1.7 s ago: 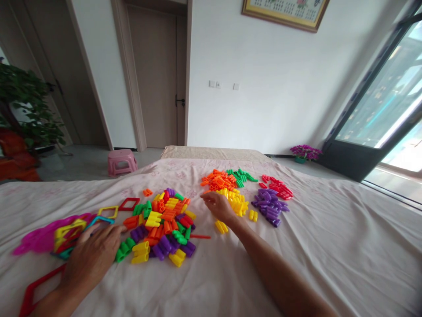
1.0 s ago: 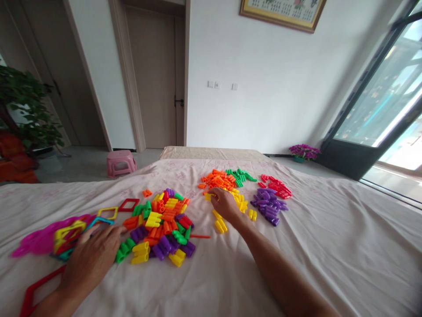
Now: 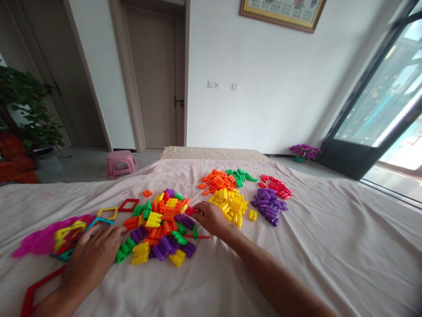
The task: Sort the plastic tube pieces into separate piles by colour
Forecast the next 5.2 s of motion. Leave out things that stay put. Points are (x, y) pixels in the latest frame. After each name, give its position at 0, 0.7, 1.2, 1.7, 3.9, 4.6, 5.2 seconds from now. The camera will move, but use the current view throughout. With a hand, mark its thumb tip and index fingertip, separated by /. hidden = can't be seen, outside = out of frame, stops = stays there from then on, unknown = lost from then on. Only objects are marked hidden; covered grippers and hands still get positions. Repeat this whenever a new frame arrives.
red tube piece: (190, 211) (232, 180) hidden hidden hidden hidden hidden
green tube piece: (195, 232) (195, 232) (195, 232) (195, 232) (237, 176) hidden hidden
purple tube piece: (185, 221) (185, 221) (185, 221) (185, 221) (185, 221) (185, 221) (210, 195)
right hand: (193, 214)/(194, 215) (232, 183)/(232, 188) unknown

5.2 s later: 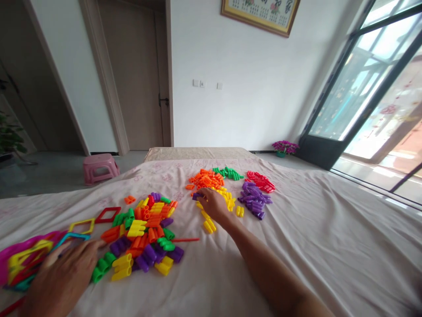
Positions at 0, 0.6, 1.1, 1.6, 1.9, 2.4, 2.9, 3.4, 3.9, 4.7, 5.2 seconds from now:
green triple tube piece: (166, 244) (166, 244) (166, 244) (166, 244) (166, 244) (150, 265) (171, 221) (183, 208) (228, 171) hidden hidden
right hand: (200, 199)/(197, 197) (257, 183)/(254, 182) (186, 214)/(182, 215) (161, 264)/(158, 235) (163, 267)/(160, 251) (164, 261)/(150, 250) (181, 222)/(178, 219) (189, 208)/(189, 206) (227, 171)/(228, 170) (175, 232)/(174, 226) (176, 233)/(177, 232)

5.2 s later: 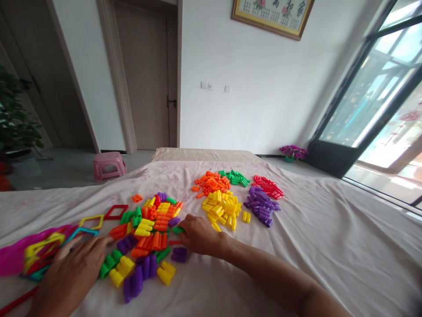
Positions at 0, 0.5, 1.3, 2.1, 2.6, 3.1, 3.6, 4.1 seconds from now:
green tube piece: (177, 231) (228, 174) hidden hidden hidden hidden hidden hidden
purple double tube piece: (179, 254) (179, 254) (179, 251) (269, 193) (295, 230) stops
purple tube piece: (174, 222) (174, 222) (174, 222) (174, 222) (174, 222) (174, 222) (188, 221) (188, 220)
left hand: (101, 256)/(115, 246) (101, 254)/(113, 244) (164, 256)/(157, 227) (164, 242)/(169, 229) (136, 227)/(135, 216) (140, 227)/(139, 217) (141, 228)/(141, 218) (140, 227)/(139, 221)
right hand: (182, 235)/(183, 234) (227, 174)/(230, 179) (183, 261)/(178, 250) (263, 193)/(266, 189) (210, 218)/(203, 212) (182, 222)/(181, 219) (186, 220)/(184, 217) (187, 219)/(185, 217)

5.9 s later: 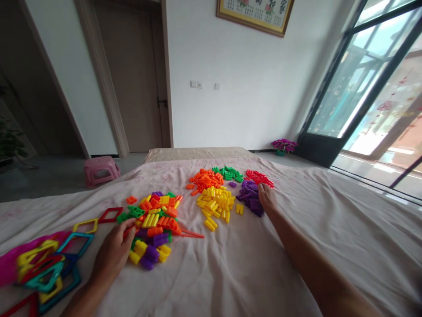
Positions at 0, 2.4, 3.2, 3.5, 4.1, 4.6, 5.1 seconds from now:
orange tube piece: hidden (178, 197) (178, 205) (202, 182) hidden hidden hidden
orange tube piece: hidden hidden hidden hidden (159, 221) (170, 203) (206, 178)
left hand: (133, 227)/(134, 220) (123, 230)/(130, 219) (128, 227)/(133, 219) stops

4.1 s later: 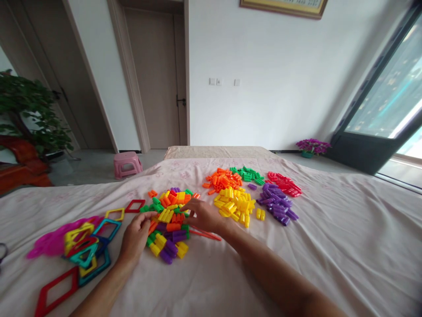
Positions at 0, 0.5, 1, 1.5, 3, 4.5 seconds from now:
orange tube piece: (178, 217) (189, 201) (225, 178) hidden hidden hidden
yellow triple tube piece: (166, 215) (166, 215) (166, 215) (166, 215) (166, 215) (156, 212)
left hand: (150, 220)/(155, 214) (151, 220)/(155, 214) (151, 220)/(156, 215) (150, 220)/(155, 215) (151, 219)/(156, 213) (154, 212)/(154, 208)
right hand: (186, 222)/(181, 214) (194, 202)/(191, 204) (222, 184)/(220, 176) (184, 219)/(183, 215) (191, 209)/(184, 198) (186, 218)/(179, 210)

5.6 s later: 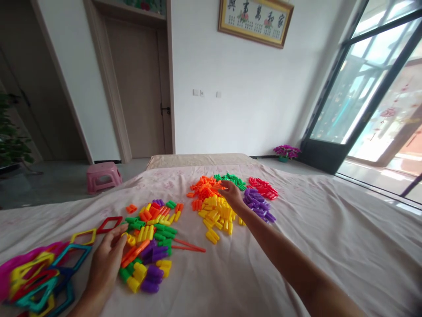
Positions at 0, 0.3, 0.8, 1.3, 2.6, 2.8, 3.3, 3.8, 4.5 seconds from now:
orange triple tube piece: (197, 205) (197, 205) (197, 205) (197, 205) (197, 205) (197, 205) (197, 203) (197, 201) (194, 188)
yellow triple tube piece: (129, 238) (129, 238) (130, 238) (130, 239) (136, 238) stops
yellow tube piece: (146, 233) (146, 233) (146, 233) (146, 233) (146, 233) (147, 233) (190, 204) hidden hidden
left hand: (127, 233)/(126, 226) (126, 232)/(125, 226) (128, 233)/(128, 227) (128, 233)/(129, 228) (132, 231)/(134, 225) (133, 232)/(135, 225) stops
right hand: (218, 189)/(220, 181) (215, 190)/(211, 184) unknown

